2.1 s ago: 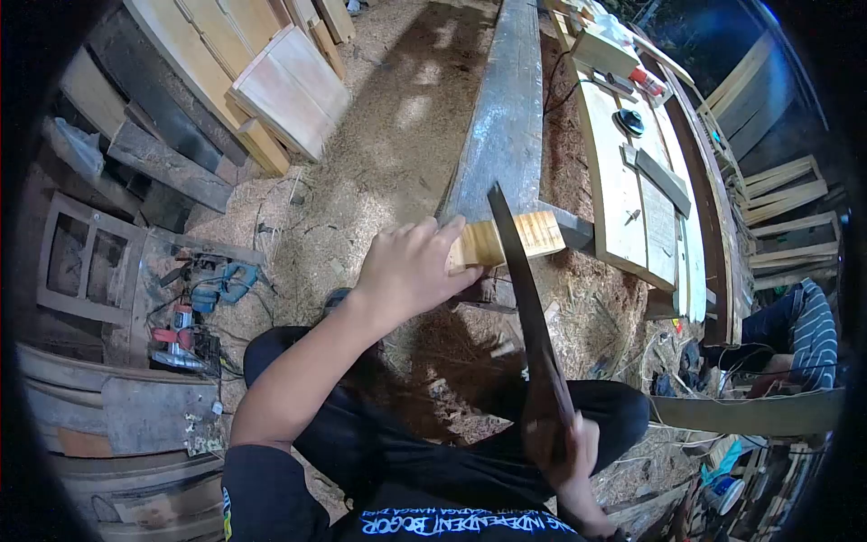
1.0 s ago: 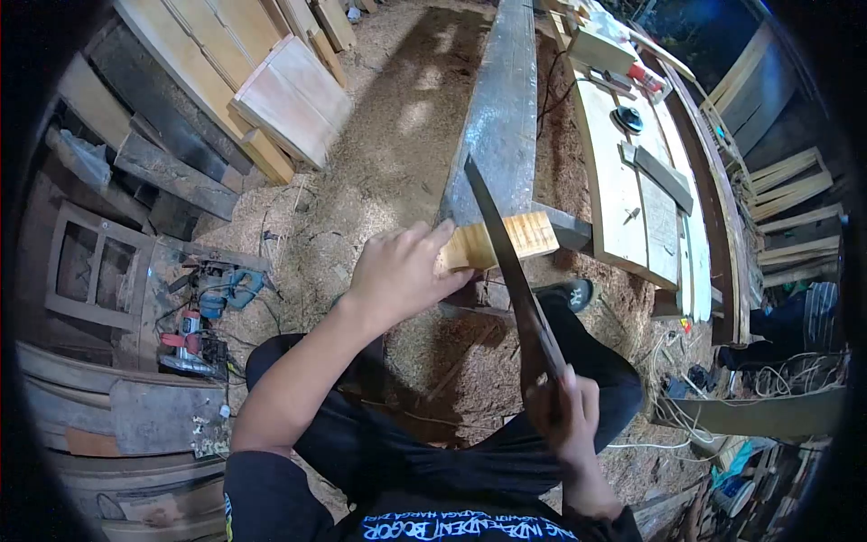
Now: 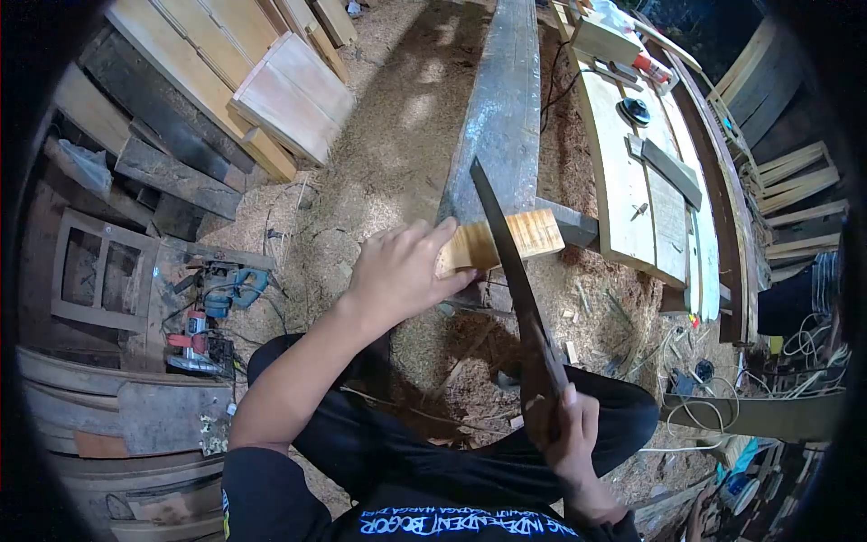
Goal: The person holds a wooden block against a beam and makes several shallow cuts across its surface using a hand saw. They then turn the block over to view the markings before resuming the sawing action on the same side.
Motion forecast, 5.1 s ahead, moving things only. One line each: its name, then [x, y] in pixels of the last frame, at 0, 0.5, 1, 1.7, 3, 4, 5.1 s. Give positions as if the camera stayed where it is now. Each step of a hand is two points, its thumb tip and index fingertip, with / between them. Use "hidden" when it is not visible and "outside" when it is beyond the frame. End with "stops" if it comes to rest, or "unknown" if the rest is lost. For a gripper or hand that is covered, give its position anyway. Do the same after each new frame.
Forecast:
hand saw: [528, 312] [532, 337] [536, 338] [526, 304] [527, 310] [533, 341] [522, 295]
right hand: [567, 383]/[541, 427] [572, 418]/[544, 460] [577, 419]/[551, 458] [562, 373]/[542, 424] [553, 387]/[529, 416] [568, 432]/[538, 462] [553, 361]/[533, 407]

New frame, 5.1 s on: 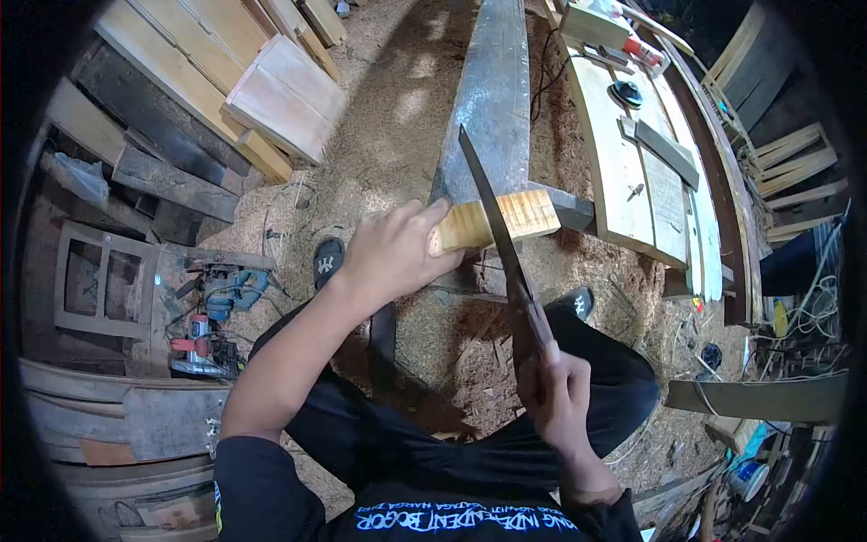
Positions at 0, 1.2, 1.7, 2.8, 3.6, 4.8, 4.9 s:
light wooden block: [473, 225] [476, 220] [561, 224] [534, 89] [527, 96] stops
hand saw: [516, 276] [596, 295] [678, 221] [675, 96] [671, 111] stops
left hand: [454, 252]/[441, 197] [467, 252]/[438, 193] [536, 272]/[535, 178] [393, 69]/[384, 43] [380, 82]/[379, 52] [389, 83]/[381, 50] [387, 84]/[382, 51]
right hand: [550, 342]/[533, 391] [617, 386]/[582, 412] [648, 233]/[639, 216] [644, 128]/[632, 114] [637, 139]/[625, 126] stops

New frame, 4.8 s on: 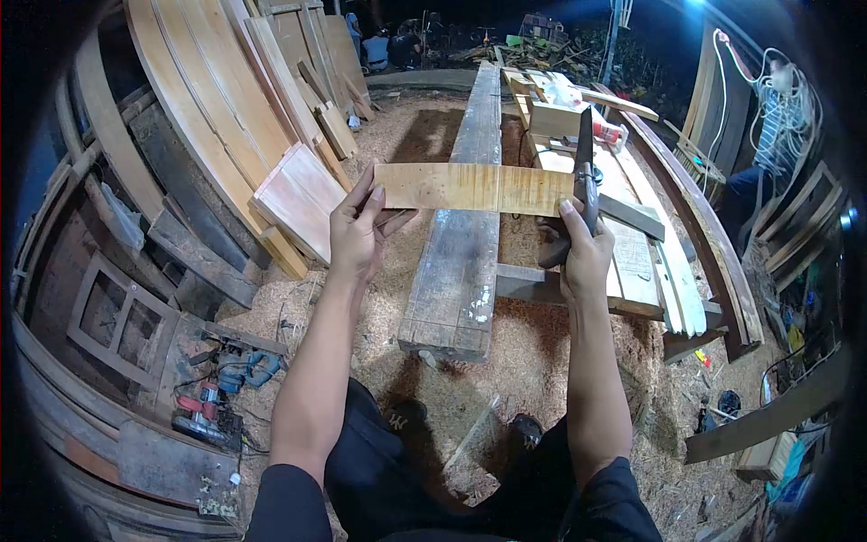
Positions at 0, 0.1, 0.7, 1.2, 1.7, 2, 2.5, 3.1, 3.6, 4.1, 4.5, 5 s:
light wooden block: [474, 187] [473, 188] [474, 186] [474, 189] [477, 193] [476, 193] [476, 195] [477, 201] [460, 218] [448, 252] [438, 291] [443, 297]
hand saw: [584, 171] [583, 170] [585, 172] [580, 171] [579, 178] [581, 177] [584, 175] [584, 185] [564, 200] [552, 225] [536, 268] [542, 273]
left hand: [377, 184]/[374, 161] [376, 185]/[375, 161] [379, 183]/[375, 160] [378, 184]/[377, 161] [382, 186]/[383, 161] [383, 184]/[380, 164] [378, 186]/[380, 165] [404, 202]/[389, 167] [404, 242]/[377, 182] [392, 277]/[381, 233] [384, 315]/[375, 277] [407, 317]/[398, 276]
right hand: [563, 201]/[555, 194] [562, 200]/[554, 194] [564, 202]/[556, 194] [563, 202]/[555, 197] [565, 206]/[556, 202] [566, 206]/[556, 202] [568, 206]/[557, 201] [567, 210]/[555, 206] [546, 223]/[538, 221] [529, 249]/[523, 252] [515, 285]/[522, 304] [530, 282]/[536, 307]

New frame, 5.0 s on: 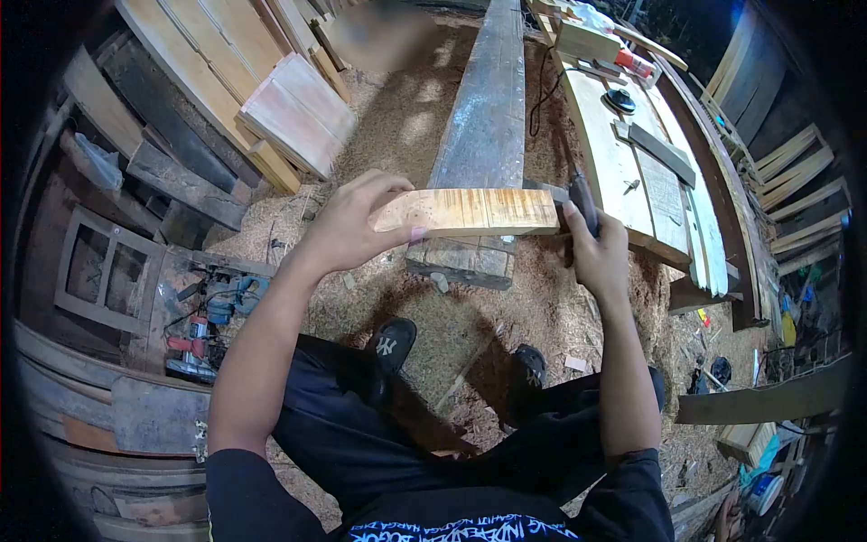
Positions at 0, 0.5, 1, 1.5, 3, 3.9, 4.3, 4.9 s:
light wooden block: [463, 210] [472, 211] [472, 213] [469, 213] [476, 192] stops
hand saw: [580, 194] [580, 230] [518, 251] [512, 257] [522, 243] [525, 258] [534, 278] [520, 245]
left hand: [420, 232]/[408, 182] [453, 238]/[434, 189] [450, 239]/[435, 190] [446, 241]/[432, 194] [467, 211]/[451, 174] stops
right hand: [567, 203]/[569, 232] [621, 284]/[593, 325] [575, 341]/[545, 381] [569, 351]/[531, 391] [568, 309]/[543, 361] [572, 339]/[537, 378] [585, 358]/[551, 409] [562, 311]/[537, 363]

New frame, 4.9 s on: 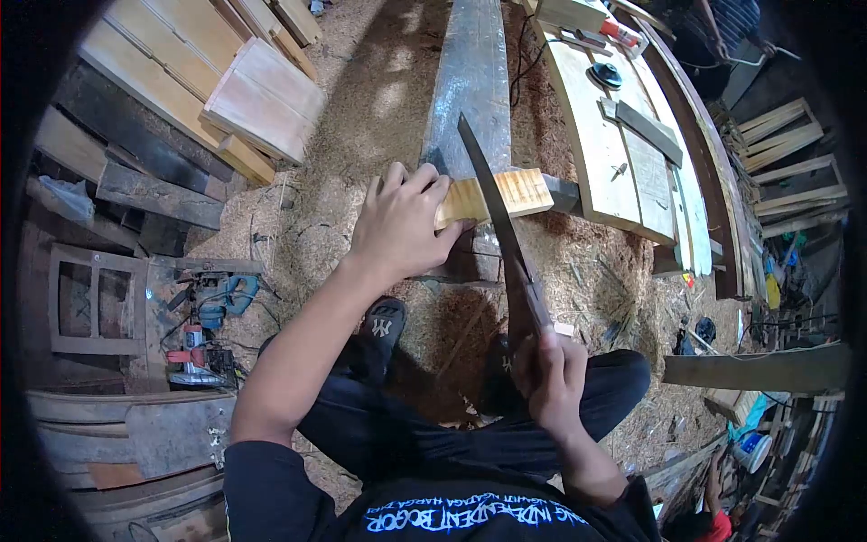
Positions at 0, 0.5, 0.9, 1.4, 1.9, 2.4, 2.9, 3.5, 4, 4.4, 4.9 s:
hand saw: [513, 257] [520, 274] [515, 259] [526, 283] [535, 307] [529, 304] [531, 283] [517, 251] [527, 282] [521, 262] [531, 293]
right hand: [555, 323]/[532, 368] [566, 356]/[535, 398] [552, 331]/[529, 372] [564, 359]/[538, 402] [585, 391]/[543, 428] [577, 396]/[542, 439] [572, 360]/[546, 402] [541, 324]/[530, 366] [570, 359]/[539, 408] [557, 338]/[535, 385] [559, 388]/[541, 415]

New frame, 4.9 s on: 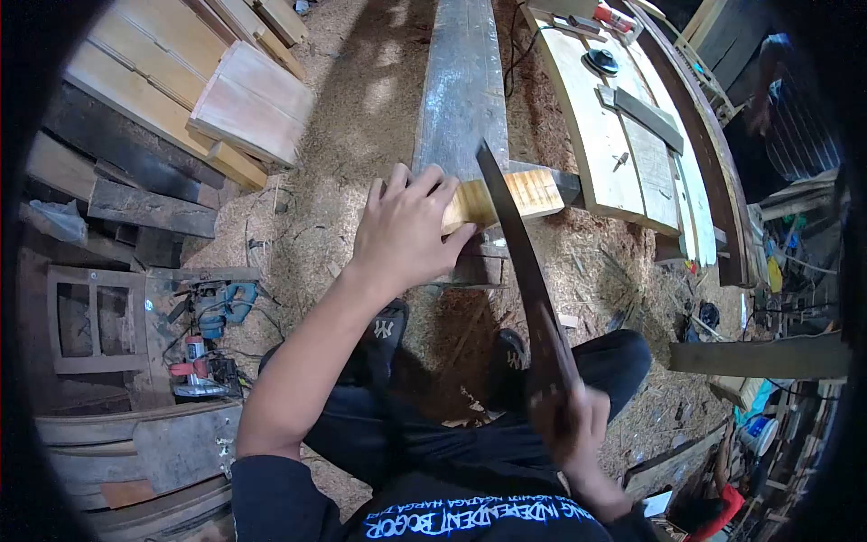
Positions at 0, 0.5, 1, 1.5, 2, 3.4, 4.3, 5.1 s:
hand saw: [535, 294] [541, 307] [544, 309] [535, 283] [531, 266] [524, 246] [526, 245] [537, 266]
left hand: [456, 222]/[449, 180] [458, 225]/[454, 184] [461, 226]/[454, 183] [464, 225]/[457, 182] [465, 225]/[454, 180] [466, 226]/[453, 184] [464, 226]/[458, 182] [474, 228]/[463, 178]
right hand: [567, 392]/[550, 419] [593, 397]/[556, 438] [595, 396]/[559, 440] [578, 373]/[551, 413] [576, 353]/[545, 399] [561, 316]/[537, 368] [560, 321]/[543, 368] [573, 343]/[551, 391]

